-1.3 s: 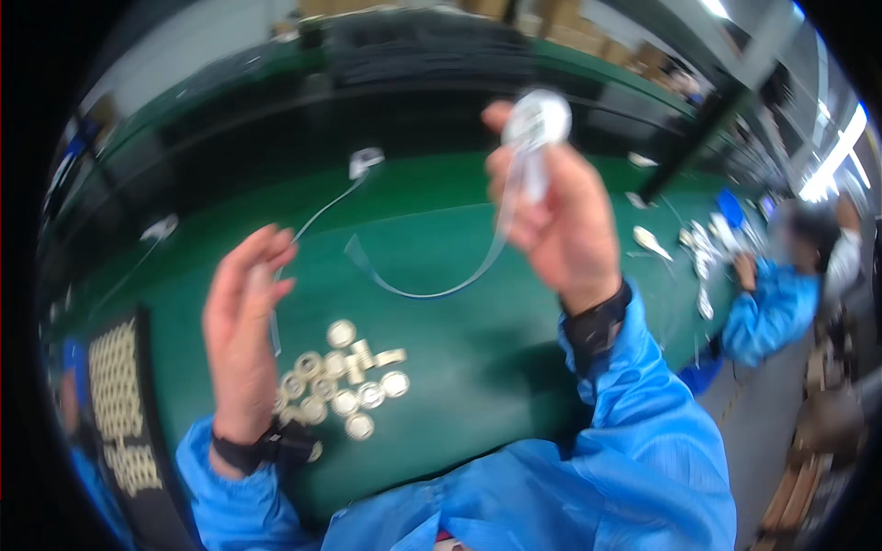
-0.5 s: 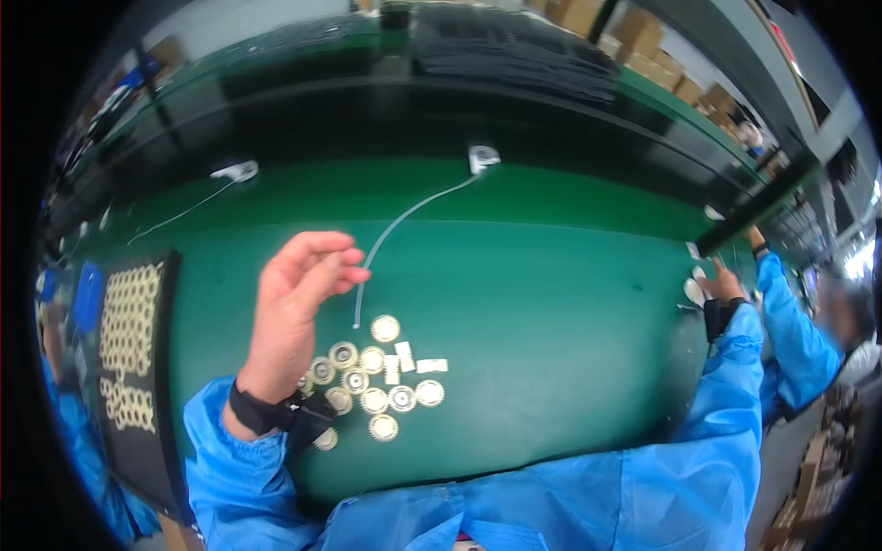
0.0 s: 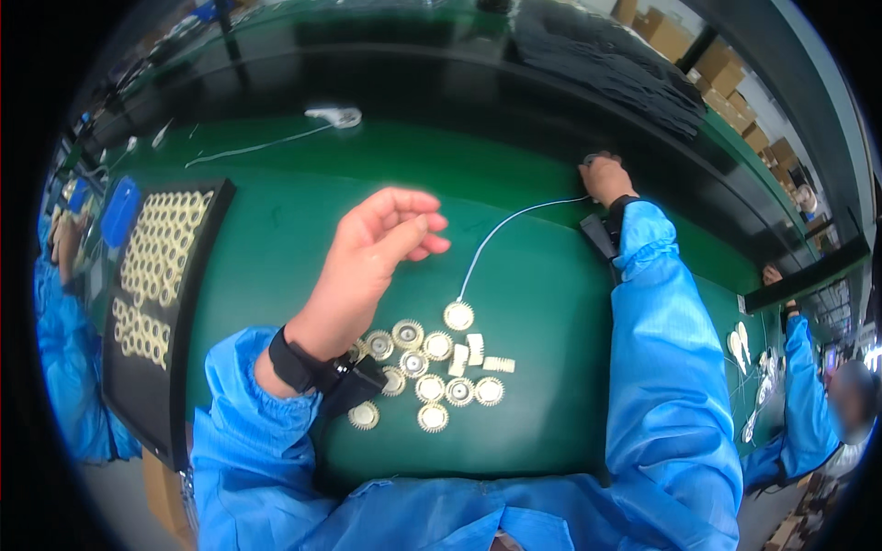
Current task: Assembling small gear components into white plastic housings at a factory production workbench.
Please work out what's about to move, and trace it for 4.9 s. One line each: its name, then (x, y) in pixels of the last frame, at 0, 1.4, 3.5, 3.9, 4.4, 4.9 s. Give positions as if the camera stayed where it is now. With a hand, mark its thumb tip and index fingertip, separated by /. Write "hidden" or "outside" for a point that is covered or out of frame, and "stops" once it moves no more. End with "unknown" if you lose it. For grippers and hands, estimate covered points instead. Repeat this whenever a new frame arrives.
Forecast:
white plastic housing with wire: (594, 161) (459, 329) (479, 414) (549, 355) (825, 366) (747, 351)
cream plastic gear: (499, 365) (493, 360) (539, 348) hidden hidden hidden
left hand: (430, 214)/(441, 207) (452, 235)/(498, 246) (528, 329)/(541, 332) (528, 325)/(541, 307) (538, 459)/(555, 451) (520, 440)/(529, 437)
right hand: (577, 168)/(600, 163) (512, 365)/(496, 345) (521, 372)/(549, 331) (505, 380)/(540, 289) (810, 344)/(795, 318) (735, 344)/(747, 340)

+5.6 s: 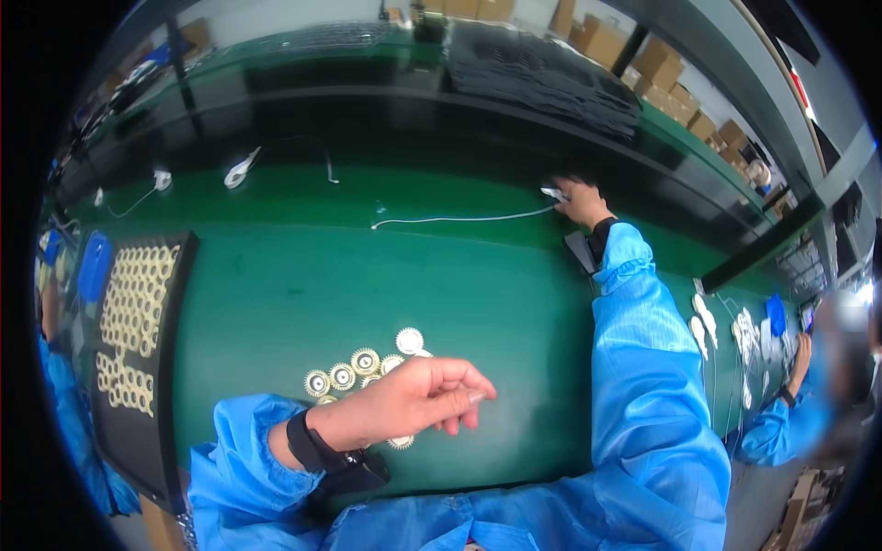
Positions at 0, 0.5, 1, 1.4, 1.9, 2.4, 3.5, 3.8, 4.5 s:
white plastic housing with wire: (557, 194) (576, 262) (453, 289) (426, 308) (407, 284) (468, 328) (476, 336) (474, 351) (714, 282)
cream plastic gear: (431, 355) (431, 355) (431, 355) (431, 355) (456, 318) (468, 317) (470, 323) hidden hidden
left hand: (481, 396)/(494, 400) (383, 253)/(405, 254) (405, 273)/(447, 277) (394, 268)/(447, 256) (381, 253)/(424, 262) (431, 302)/(469, 291) (444, 317)/(478, 291) (446, 331)/(469, 297) (440, 341)/(456, 291)
right hand: (562, 208)/(562, 177) (553, 302)/(528, 267) (465, 334)/(389, 321) (504, 323)/(457, 296) (466, 334)/(448, 302) (473, 334)/(463, 298) (484, 336)/(475, 298) (473, 345)/(461, 313) (732, 294)/(697, 261)

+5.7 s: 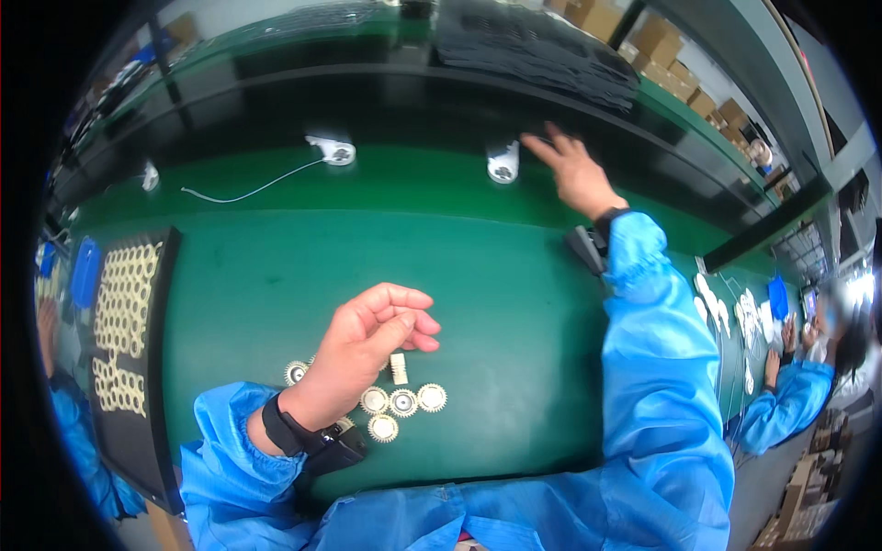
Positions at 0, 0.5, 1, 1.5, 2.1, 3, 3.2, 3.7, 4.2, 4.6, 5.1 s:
white plastic housing with wire: (503, 164) (444, 219) (411, 282) (310, 240) (418, 315) (437, 318) (450, 310) (701, 351) hidden hidden hidden
white plastic housing with wire: (332, 150) (332, 150) (332, 150) (332, 150) (332, 150) (332, 150) (332, 150) (332, 150) (332, 150) (510, 161) (397, 327)
cream plastic gear: (389, 325) (389, 325) (389, 325) (389, 325) (434, 296) hidden hidden hidden hidden hidden hidden
left hand: (413, 314)/(428, 305) (401, 264)/(393, 223) (371, 274)/(405, 202) (275, 189)/(368, 187) (388, 267)/(439, 275) (412, 291)/(437, 265) (433, 311)/(440, 261) (417, 303)/(430, 283) (417, 317)/(429, 300) (403, 291)/(430, 286) (368, 247)/(420, 269)
right hand: (564, 173)/(535, 140) (470, 241)/(482, 230) (425, 309)/(426, 295) (456, 290)/(442, 272) (457, 309)/(442, 257) (451, 328)/(443, 259) (462, 336)/(459, 255) (686, 360)/(695, 335) (601, 213)/(612, 178) (539, 184)/(530, 152) (439, 309)/(384, 269)

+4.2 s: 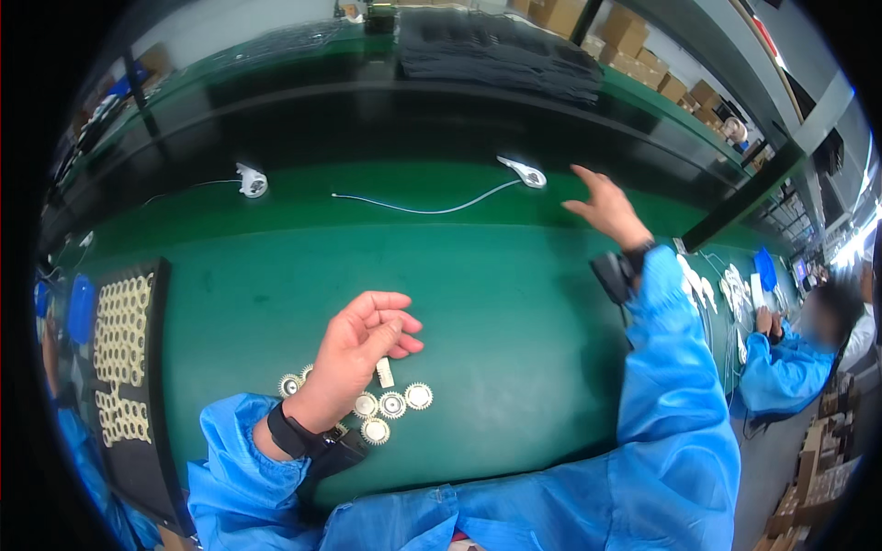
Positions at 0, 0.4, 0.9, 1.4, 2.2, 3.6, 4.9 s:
white plastic housing with wire: (524, 172) (489, 158) (385, 314) (349, 267) (411, 342) (782, 288) hidden
white plastic housing with wire: (251, 180) (251, 180) (251, 180) (251, 180) (251, 180) (251, 180) (395, 175)
cream plastic gear: (384, 373) (384, 373) (384, 373) (387, 366) (432, 315) hidden hidden
left hand: (398, 320)/(408, 304) (382, 296)/(408, 291) (343, 256)/(392, 272) (312, 237)/(355, 219) (394, 313)/(424, 298) (423, 354)/(452, 336) (398, 307)/(429, 320)
right hand: (572, 206)/(580, 171) (503, 184)/(493, 155) (414, 308)/(358, 274) (400, 380)/(388, 340) (440, 337)/(434, 289) (800, 283)/(753, 238) (456, 196)/(453, 161)

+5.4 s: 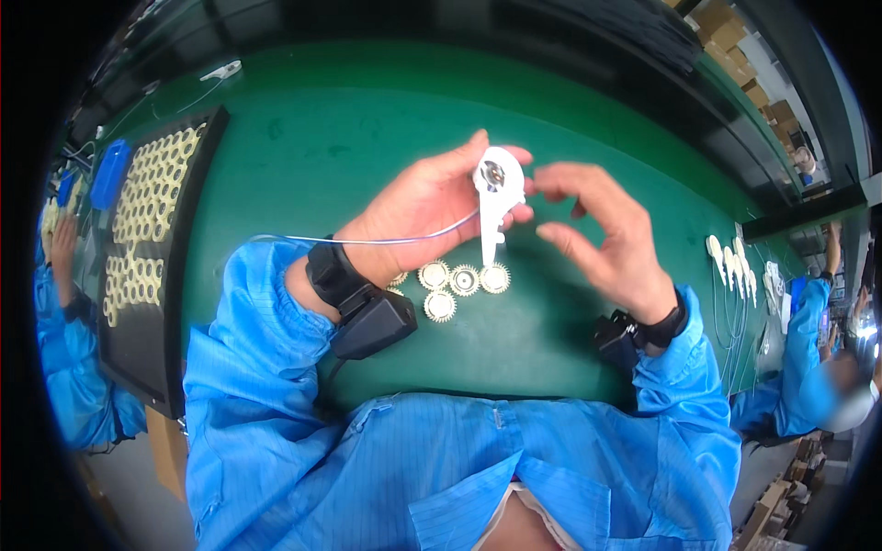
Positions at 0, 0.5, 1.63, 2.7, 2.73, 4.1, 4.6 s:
white plastic housing with wire: (496, 193) (519, 206) (575, 225) (722, 249) (716, 249) hidden hidden
white plastic housing with wire: (223, 70) (223, 70) (223, 70) (223, 70) (223, 70) (453, 100) (418, 92)
cream plastic gear: (495, 278) (583, 196) hidden hidden hidden hidden hidden
left hand: (476, 130)/(528, 162) (498, 165)/(531, 165) (544, 222)/(558, 196) (516, 234)/(527, 229) (523, 234)/(534, 228) (435, 94)/(487, 108) (434, 92)/(478, 98)
right hand: (541, 243)/(533, 203) (575, 220)/(576, 183) (533, 242)/(554, 168) (678, 252)/(698, 227) (687, 256)/(707, 230) (527, 136)/(492, 69) (457, 253)/(454, 219)

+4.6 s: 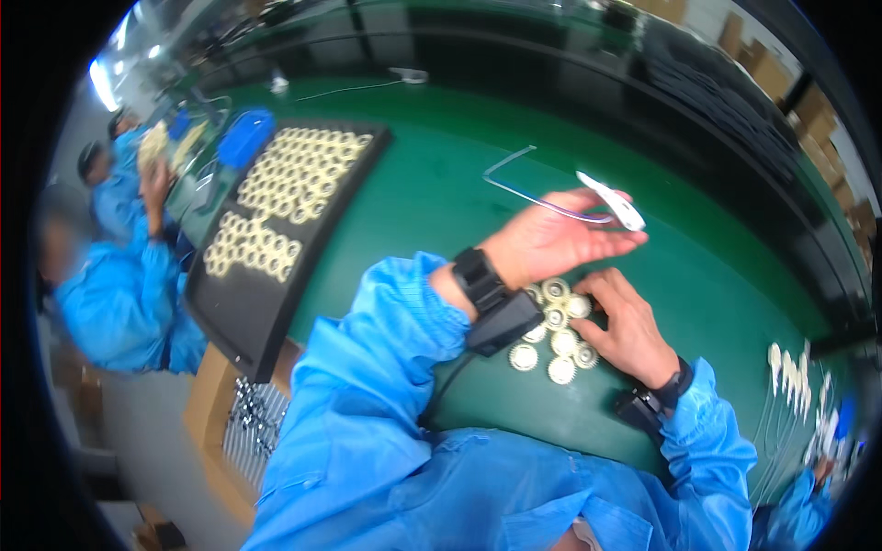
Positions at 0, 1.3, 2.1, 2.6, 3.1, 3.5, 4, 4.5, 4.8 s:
white plastic housing with wire: (616, 204) (647, 290) (793, 326) (767, 360) hidden hidden hidden hidden hidden
white plastic housing with wire: (409, 76) (409, 76) (409, 76) (409, 76) (409, 76) (541, 104) (571, 200) (585, 228) (625, 257)
cream plastic gear: (577, 306) (654, 274) hidden hidden hidden hidden hidden hidden hidden
cream plastic gear: (584, 355) (584, 355) (584, 355) (584, 355) (584, 355) (584, 355) (584, 355) (582, 349) (661, 291)
left hand: (596, 185)/(626, 197) (643, 289)/(647, 251) (631, 237)/(644, 251) (628, 240)/(634, 253) (584, 181)/(591, 186) (568, 190)/(576, 190) (566, 155)/(606, 179) (585, 174)/(605, 192) (616, 198)/(651, 233)
right hand: (579, 324)/(584, 294) (653, 292)/(655, 259) (772, 323)/(760, 275) (757, 367)/(776, 340) (681, 268)/(684, 239) (554, 119)/(560, 93) (613, 215)/(577, 163) (591, 366)/(585, 335) (654, 309)/(660, 270)

